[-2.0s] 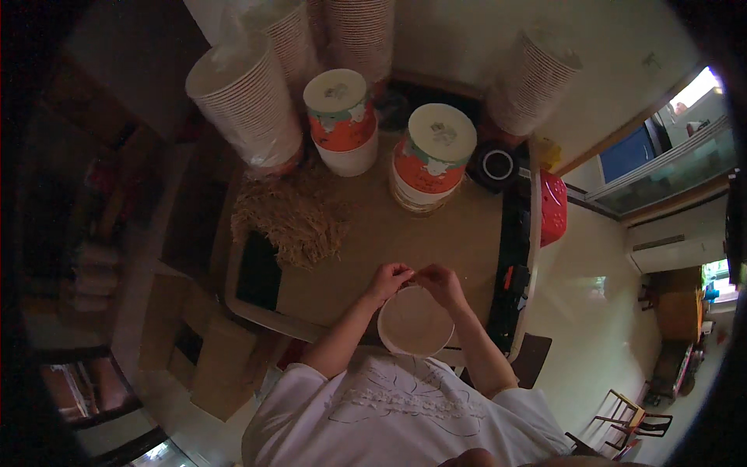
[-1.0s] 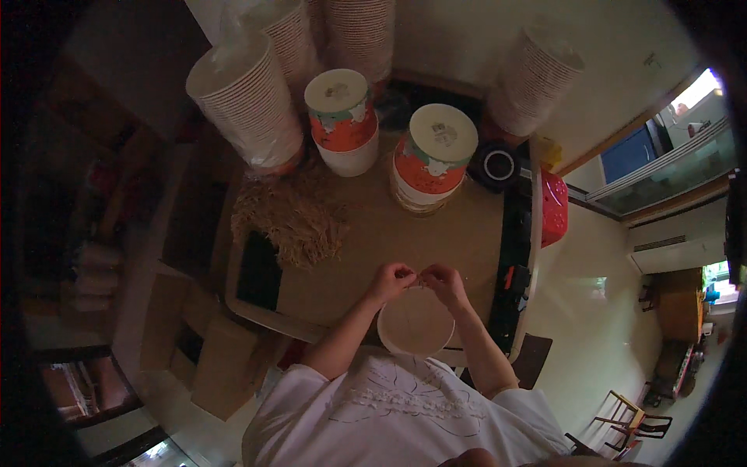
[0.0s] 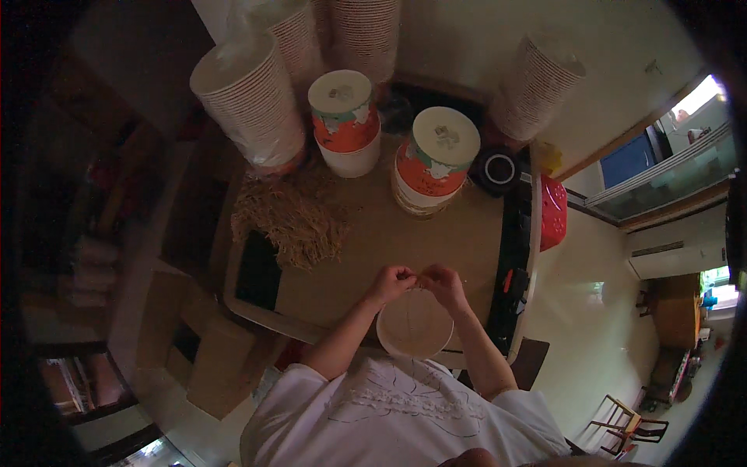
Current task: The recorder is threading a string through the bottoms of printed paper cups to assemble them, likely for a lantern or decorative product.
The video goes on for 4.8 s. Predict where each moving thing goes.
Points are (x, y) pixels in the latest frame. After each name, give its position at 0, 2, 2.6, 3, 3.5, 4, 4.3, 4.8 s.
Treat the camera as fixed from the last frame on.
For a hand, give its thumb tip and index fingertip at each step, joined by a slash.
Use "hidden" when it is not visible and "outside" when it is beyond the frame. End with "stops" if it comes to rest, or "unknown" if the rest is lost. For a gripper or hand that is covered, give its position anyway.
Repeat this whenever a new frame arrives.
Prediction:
right hand: (425, 278)/(422, 276) (423, 281)/(420, 281) (426, 278)/(421, 271) (425, 279)/(421, 272) (436, 276)/(435, 274) (440, 280)/(438, 280) (447, 275)/(445, 272) (436, 283)/(434, 279)

